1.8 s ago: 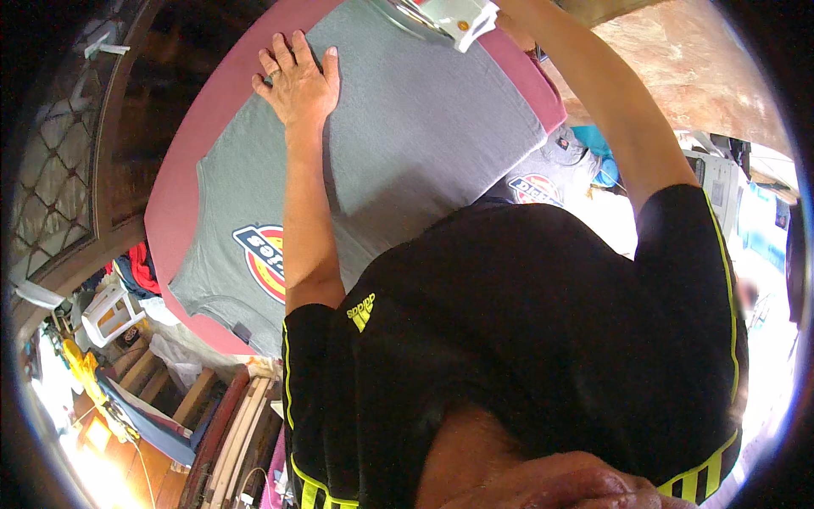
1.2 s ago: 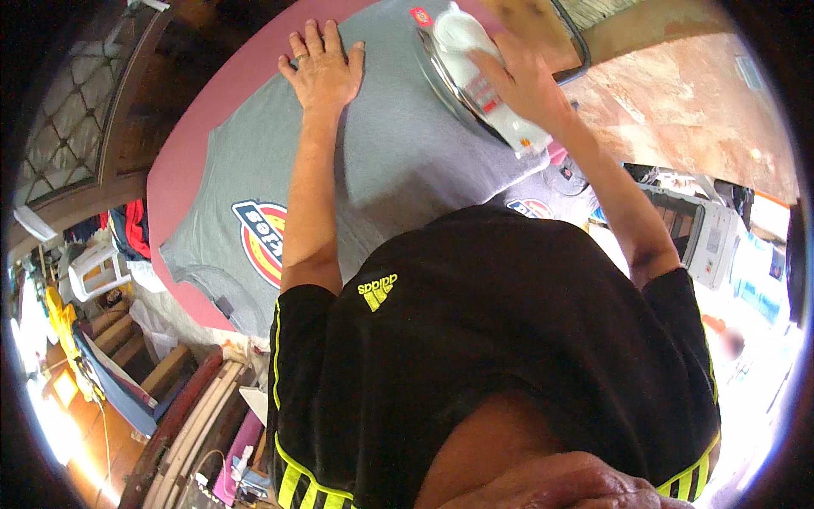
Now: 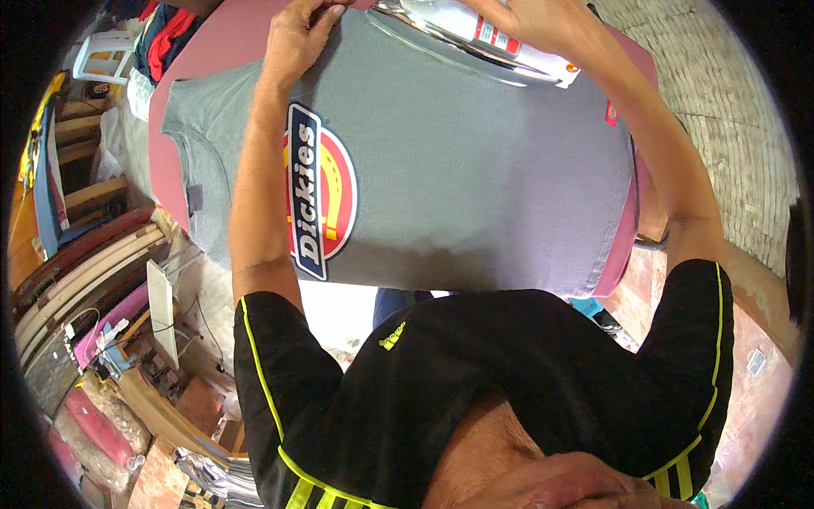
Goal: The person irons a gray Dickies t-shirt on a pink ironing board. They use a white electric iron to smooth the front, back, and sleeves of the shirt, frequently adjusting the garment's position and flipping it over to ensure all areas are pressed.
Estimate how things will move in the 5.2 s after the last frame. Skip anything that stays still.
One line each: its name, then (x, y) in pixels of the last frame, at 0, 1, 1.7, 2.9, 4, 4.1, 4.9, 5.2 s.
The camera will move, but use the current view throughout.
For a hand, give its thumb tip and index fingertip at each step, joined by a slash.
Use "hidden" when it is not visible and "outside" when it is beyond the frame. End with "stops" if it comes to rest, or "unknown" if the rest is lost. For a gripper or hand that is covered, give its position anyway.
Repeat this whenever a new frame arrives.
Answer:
gray Dickies sleeveless shirt: (401, 172) (394, 167) (394, 167) (394, 167) (372, 153) (371, 154) (367, 156) (361, 158)
white electric iron: (477, 36) (457, 113) (539, 191) (475, 118) (298, 42) (292, 43) (215, 88) (214, 94)
left hand: (341, 5)/(340, 1) (319, 131)/(271, 112) (316, 119)/(264, 103) (300, 101)/(270, 76) (195, 75)/(189, 78) (193, 75)/(189, 78) (183, 111)/(182, 116) (179, 119)/(176, 129)
right hand: outside (410, 72)/(429, 48) (534, 182)/(545, 154) (473, 107)/(490, 76) (291, 32)/(297, 7) (282, 34)/(289, 10) (167, 86)/(186, 54) (169, 94)/(185, 63)

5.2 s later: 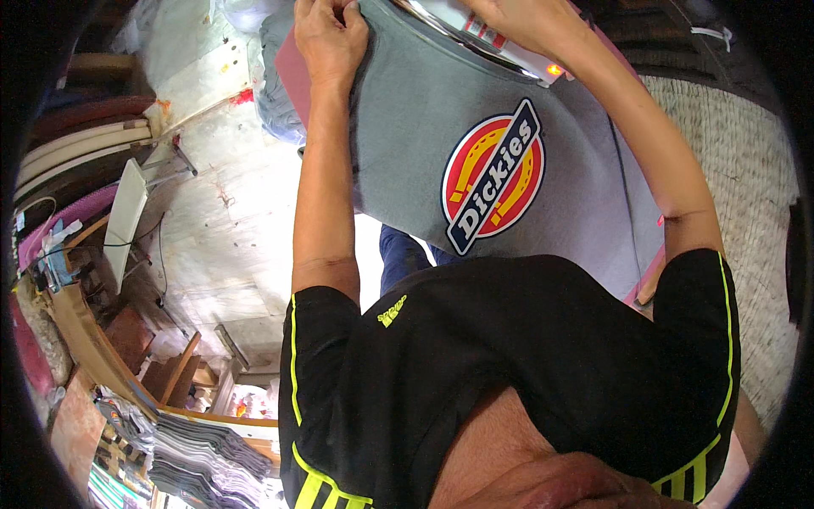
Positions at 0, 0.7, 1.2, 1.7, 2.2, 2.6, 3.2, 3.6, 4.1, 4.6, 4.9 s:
white electric iron: (483, 33) (629, 88) (671, 140) (574, 79) (567, 79) (551, 66) (449, 16) (478, 16) (664, 187) (610, 193) (628, 195)
left hand: (348, 5)/(337, 12) outside outside outside outside outside (362, 3)/outside (355, 0)/outside (610, 255)/(632, 229) (541, 312)/(546, 306) (581, 231)/(593, 204)
right hand: outside (625, 21)/(625, 16) (691, 122)/(689, 107) (568, 53)/(584, 39) (567, 57)/(583, 42) (547, 35)/(567, 25) outside outside (685, 132)/(683, 128) (627, 154)/(628, 142) (638, 168)/(643, 163)

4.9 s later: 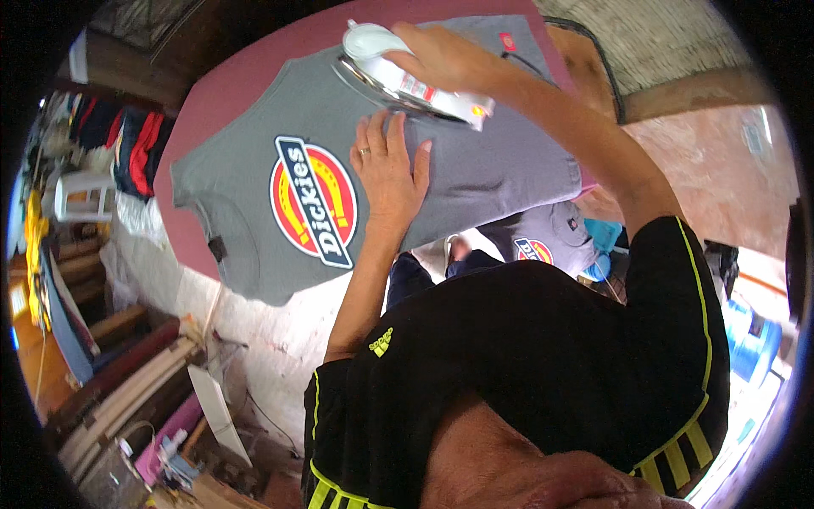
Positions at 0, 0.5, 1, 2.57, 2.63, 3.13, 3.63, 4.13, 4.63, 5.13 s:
gray Dickies sleeveless shirt: (375, 172) (375, 172) (375, 172) (271, 155) (227, 182) (387, 60) (203, 26) (425, 189) (416, 187) (406, 162)
white electric iron: (410, 80) (549, 71) (596, 79) (606, 88) stops
left hand: (430, 147)/(407, 120) (490, 180)/(476, 125) (481, 38)/(475, 14) (159, 412)/(144, 393) (119, 457)/(104, 435) unknown
right hand: (388, 57)/(402, 45) (556, 42)/(568, 43) (597, 45)/(601, 49) unknown

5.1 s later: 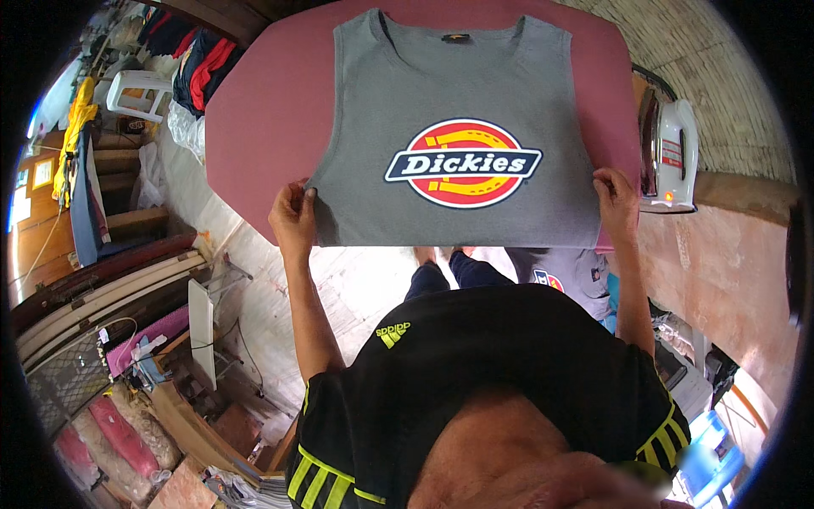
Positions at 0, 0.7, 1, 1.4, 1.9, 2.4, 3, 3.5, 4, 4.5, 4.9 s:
white electric iron: (669, 155) (669, 155) (669, 155) (669, 155) (669, 155) (669, 155) (669, 155) (669, 155) (669, 155) (665, 171) (642, 205)
left hand: (312, 188)/(305, 184) (370, 26)/(362, 26) (370, 26)/(360, 12) (403, 66)/(376, 29) (395, 56)/(371, 21) (485, 188)/(440, 147) (367, 189)/(330, 166) (394, 27)/(371, 3) (569, 103)/(559, 52) (566, 100)/(553, 50) (567, 93)/(557, 50)
right hand: (596, 183)/(597, 172) (542, 34)/(546, 26) (554, 29)/(556, 24) (545, 56)/(551, 36) (563, 173)/(572, 139) (575, 170)/(583, 136) (574, 174)/(584, 139) (575, 186)/(585, 147) (614, 176)/(624, 152) (683, 140)/(680, 149) (666, 194)/(667, 191)

